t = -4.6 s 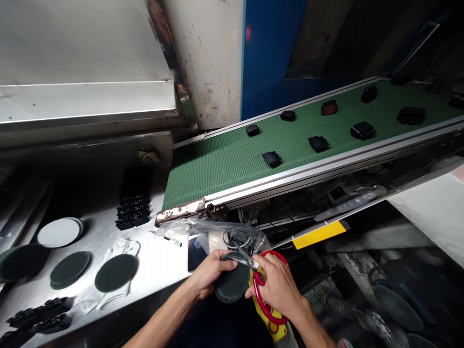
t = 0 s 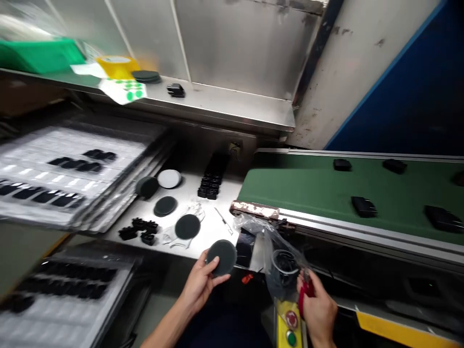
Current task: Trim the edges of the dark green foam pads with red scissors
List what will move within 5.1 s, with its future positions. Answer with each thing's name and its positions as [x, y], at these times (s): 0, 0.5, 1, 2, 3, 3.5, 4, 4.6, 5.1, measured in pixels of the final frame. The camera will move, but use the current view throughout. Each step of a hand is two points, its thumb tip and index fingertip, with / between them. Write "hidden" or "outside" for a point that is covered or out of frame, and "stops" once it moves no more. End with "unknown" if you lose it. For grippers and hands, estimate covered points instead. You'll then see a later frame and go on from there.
red-handled scissors: [305, 286] hidden hidden [310, 332] [311, 328] hidden hidden [210, 234] [210, 233]
dark green round foam pad: [221, 258] [212, 269] [197, 242] [288, 288] [286, 293] [283, 295] [193, 236] [185, 227] [178, 228]
left hand: [222, 259]/[218, 250] [212, 266]/[208, 258] [195, 244]/[200, 237] [287, 291]/[289, 277] [287, 298]/[287, 284] [285, 300]/[282, 280] [199, 238]/[195, 227] [179, 229]/[184, 221] [173, 231]/[172, 228]

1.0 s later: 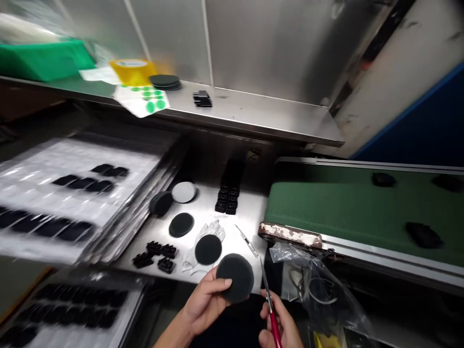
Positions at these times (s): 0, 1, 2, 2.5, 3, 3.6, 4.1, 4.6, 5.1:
red-handled scissors: hidden outside outside hidden hidden [235, 255] [234, 253] [243, 265] [300, 322]
dark green round foam pad: [235, 277] [351, 339] [348, 343] [345, 346] [221, 263] [207, 248] [201, 251] [204, 248] [208, 240]
dark green round foam pad: [208, 249] [208, 249] [208, 249] [208, 249] [208, 249] [208, 249] [208, 249] [228, 252] [264, 315]
left hand: [233, 281]/[236, 270] [355, 344]/[348, 320] outside/[344, 328] outside/[338, 322] [229, 266]/[220, 250] [201, 251]/[205, 240] [195, 254]/[194, 251] [200, 250]/[204, 241] [249, 300]/[263, 278]

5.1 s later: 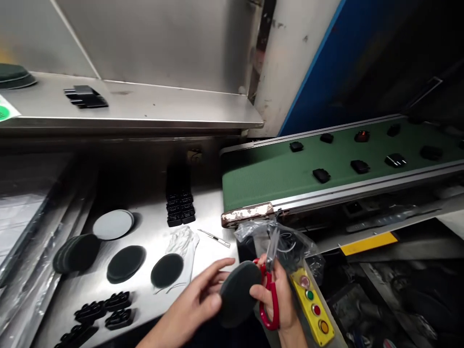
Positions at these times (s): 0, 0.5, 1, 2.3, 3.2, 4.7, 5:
red-handled scissors: [269, 278] [338, 292] [326, 292] [318, 281] [328, 294] [327, 282] [324, 279]
dark green round foam pad: [239, 294] [301, 269] [301, 268] [295, 255] [299, 270] [303, 264] [303, 262]
left hand: [220, 291]/[232, 265] [300, 265]/[294, 254] [303, 272]/[300, 255] [300, 261]/[301, 257] [303, 268]/[295, 258] [308, 263]/[299, 257] [309, 262]/[301, 256]
right hand: [251, 294]/[259, 263] [334, 303]/[327, 271] [321, 302]/[323, 262] [313, 292]/[314, 260] [322, 316]/[318, 267] [321, 292]/[317, 270] [317, 289]/[317, 269]

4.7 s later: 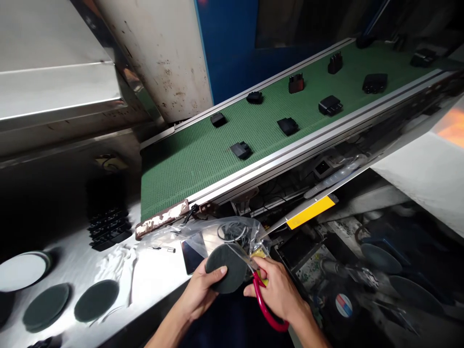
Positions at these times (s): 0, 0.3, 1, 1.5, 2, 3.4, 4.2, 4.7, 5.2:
dark green round foam pad: [226, 268] [225, 267] [225, 276] [227, 280] [230, 278] [229, 281] [227, 282] stops
left hand: [229, 267]/[227, 258] [229, 266]/[229, 257] [237, 262]/[240, 263] [240, 263]/[243, 262] [238, 259]/[239, 261] [239, 263]/[238, 265] [236, 264]/[238, 266] [238, 267]/[238, 270] [235, 267]/[239, 263]
right hand: [247, 294]/[250, 266] [244, 290]/[250, 265] [244, 297]/[248, 254] [246, 300]/[249, 259] [249, 296]/[252, 256] [248, 302]/[253, 269] [246, 300]/[253, 277] [245, 304]/[249, 268] [243, 301]/[249, 255]

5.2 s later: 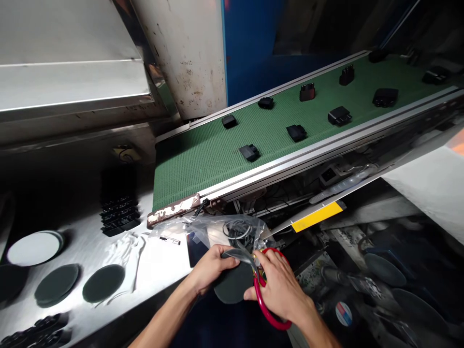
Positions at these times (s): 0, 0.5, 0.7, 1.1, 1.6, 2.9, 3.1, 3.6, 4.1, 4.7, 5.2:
right hand: [247, 296]/[254, 252] [246, 297]/[254, 266] [248, 297]/[257, 273] [246, 296]/[255, 269] [250, 288]/[256, 265] [248, 290]/[255, 258] [247, 289]/[256, 258] [249, 287]/[258, 263] [250, 290]/[257, 265] stops

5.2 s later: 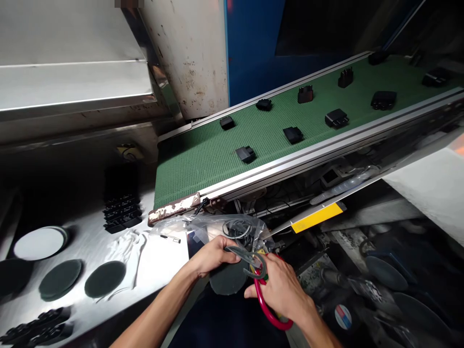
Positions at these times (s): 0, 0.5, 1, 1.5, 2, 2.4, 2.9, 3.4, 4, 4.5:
right hand: [247, 295]/[253, 266] [248, 294]/[255, 268] [247, 291]/[255, 266] [246, 293]/[254, 265] [247, 284]/[255, 265] [245, 287]/[253, 264] [247, 285]/[255, 263] [246, 289]/[255, 264] [247, 281]/[255, 266] [244, 291]/[253, 250]

